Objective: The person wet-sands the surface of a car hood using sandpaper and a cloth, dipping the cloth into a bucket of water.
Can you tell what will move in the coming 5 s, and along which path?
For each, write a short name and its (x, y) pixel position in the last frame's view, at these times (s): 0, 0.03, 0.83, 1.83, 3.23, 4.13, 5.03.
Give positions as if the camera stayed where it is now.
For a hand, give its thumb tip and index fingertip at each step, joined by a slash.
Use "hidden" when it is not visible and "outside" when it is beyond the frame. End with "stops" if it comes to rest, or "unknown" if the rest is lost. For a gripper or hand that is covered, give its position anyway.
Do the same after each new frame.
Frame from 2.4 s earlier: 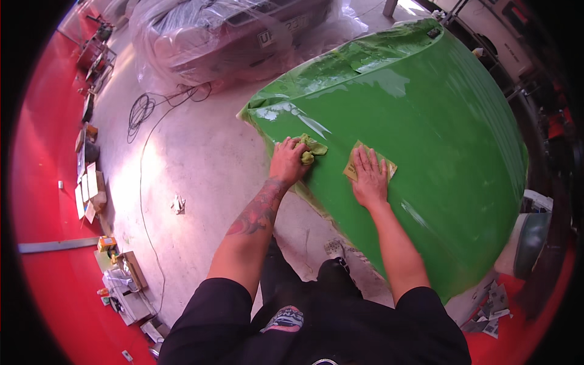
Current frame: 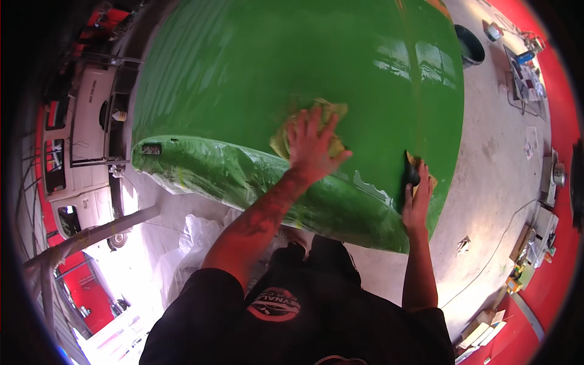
crumpled yellow-green cloth: (310, 132) (331, 142) (246, 97) (188, 110) (188, 111) (190, 110) (190, 105)
tan sandpaper sheet: (419, 175) (424, 177) (339, 177) (236, 130) (278, 58) (341, 185) (356, 174)
left hand: (341, 154)/(327, 117) (365, 171)/(360, 131) (266, 102)/(255, 86) (204, 111)/(186, 102) (199, 110)/(186, 103) (200, 107)/(187, 100) (195, 105)/(183, 100)
right hand: (407, 189)/(420, 166) (412, 187)/(428, 166) (318, 189)/(324, 158) (231, 148)/(219, 128) (264, 80)/(261, 56) (323, 197)/(332, 167) (329, 172)/(354, 152)

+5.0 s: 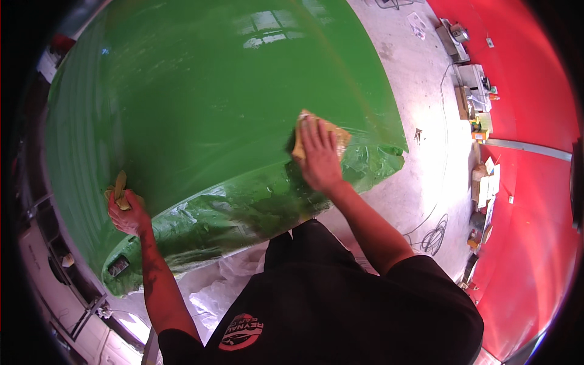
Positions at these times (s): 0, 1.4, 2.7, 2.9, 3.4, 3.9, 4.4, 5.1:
tan sandpaper sheet: (320, 139) (287, 50) (227, 131) (217, 115) (203, 163) (194, 177) (168, 173) (198, 178)
left hand: (126, 190)/(111, 194) (130, 194)/(113, 195) (136, 190)/(117, 194) stops
right hand: (295, 155)/(307, 121) (269, 67)/(271, 38) (231, 165)/(212, 134) (228, 147)/(202, 122) (217, 186)/(191, 170) (207, 205)/(182, 189) (175, 196)/(155, 179) (207, 206)/(184, 185)

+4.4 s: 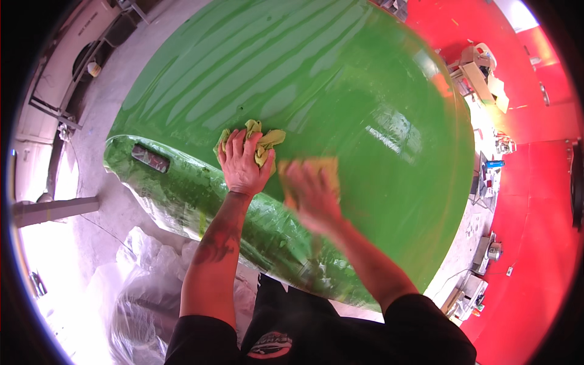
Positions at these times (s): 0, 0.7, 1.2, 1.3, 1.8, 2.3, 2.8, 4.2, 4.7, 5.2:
tan sandpaper sheet: (309, 181) (326, 212) (342, 177) (333, 218) (354, 196) (378, 139) (399, 143) (375, 215) (306, 195) (419, 157)
right hand: (292, 199)/(294, 169) (306, 233)/(309, 202) (318, 191)/(327, 165) (314, 234)/(318, 206) (330, 212)/(341, 184) (357, 144)/(368, 124) (380, 143)/(392, 126) (362, 237)/(363, 211) (299, 224)/(289, 196) (400, 162)/(414, 146)

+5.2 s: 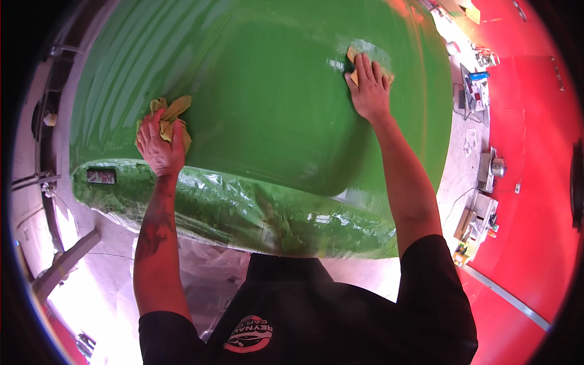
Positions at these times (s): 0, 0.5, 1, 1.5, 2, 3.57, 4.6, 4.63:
tan sandpaper sheet: (369, 69) (349, 67) (359, 159) (360, 197) (381, 119) (407, 194) (374, 206) (388, 215)
left hand: (178, 122)/(161, 108) (176, 123)/(159, 111) (174, 123)/(158, 110) (171, 122)/(155, 110) (171, 122)/(157, 109) (169, 120)/(155, 110) (165, 116)/(150, 106) (165, 116)/(150, 105)
right hand: (347, 81)/(359, 58) (327, 83)/(336, 57) (343, 181)/(345, 149) (349, 219)/(353, 186) (362, 133)/(377, 108) (389, 193)/(408, 177) (356, 223)/(374, 198) (366, 224)/(386, 202)

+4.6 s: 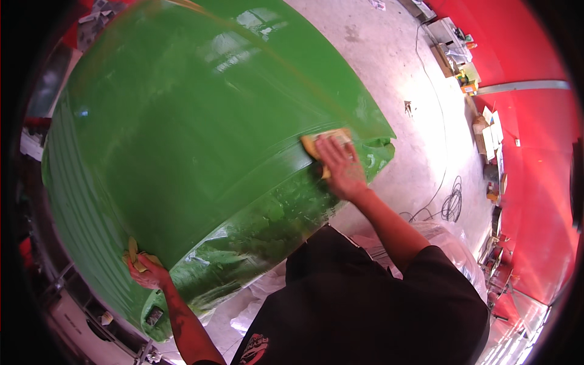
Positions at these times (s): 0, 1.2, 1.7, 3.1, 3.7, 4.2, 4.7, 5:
crumpled yellow-green cloth: (140, 258) (140, 258) (132, 284) (132, 284) (142, 246) (140, 243) (141, 243) (138, 249)
tan sandpaper sheet: (328, 150) (311, 117) (268, 79) (260, 72) (234, 59) (236, 124) (232, 187) (132, 95)
left hand: (138, 256)/(128, 259) (142, 254)/(130, 257) (142, 262)/(97, 246) outside/(182, 363) (144, 253)/(130, 267) (156, 241)/(124, 250) (160, 243)/(126, 250) (149, 250)/(127, 257)
right hand: (320, 176)/(312, 144) (307, 138)/(300, 109) (262, 101)/(253, 76) (267, 92)/(253, 72) (232, 82)/(224, 57) (246, 150)/(222, 126) (244, 202)/(215, 192) (134, 121)/(126, 102)

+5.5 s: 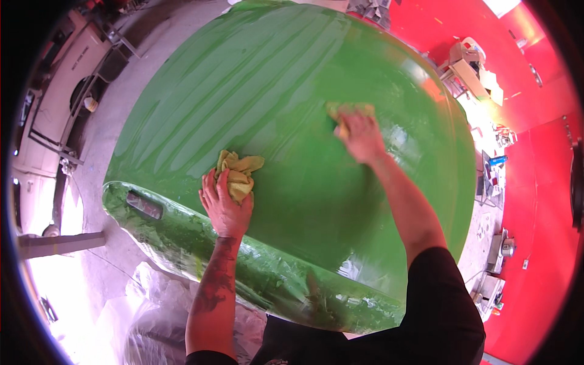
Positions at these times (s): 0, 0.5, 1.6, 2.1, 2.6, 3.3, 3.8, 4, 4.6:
tan sandpaper sheet: (350, 119) (311, 156) (332, 224) (336, 237) (359, 182) (357, 234) (365, 188) (358, 231) (349, 229)
right hand: (336, 141)/(339, 122) (303, 181)/(301, 153) (325, 248)/(324, 216) (325, 257)/(327, 226) (346, 202)/(353, 176) (341, 251)/(349, 222) (349, 208)/(356, 182) (352, 247)/(351, 220) (334, 248)/(340, 216)

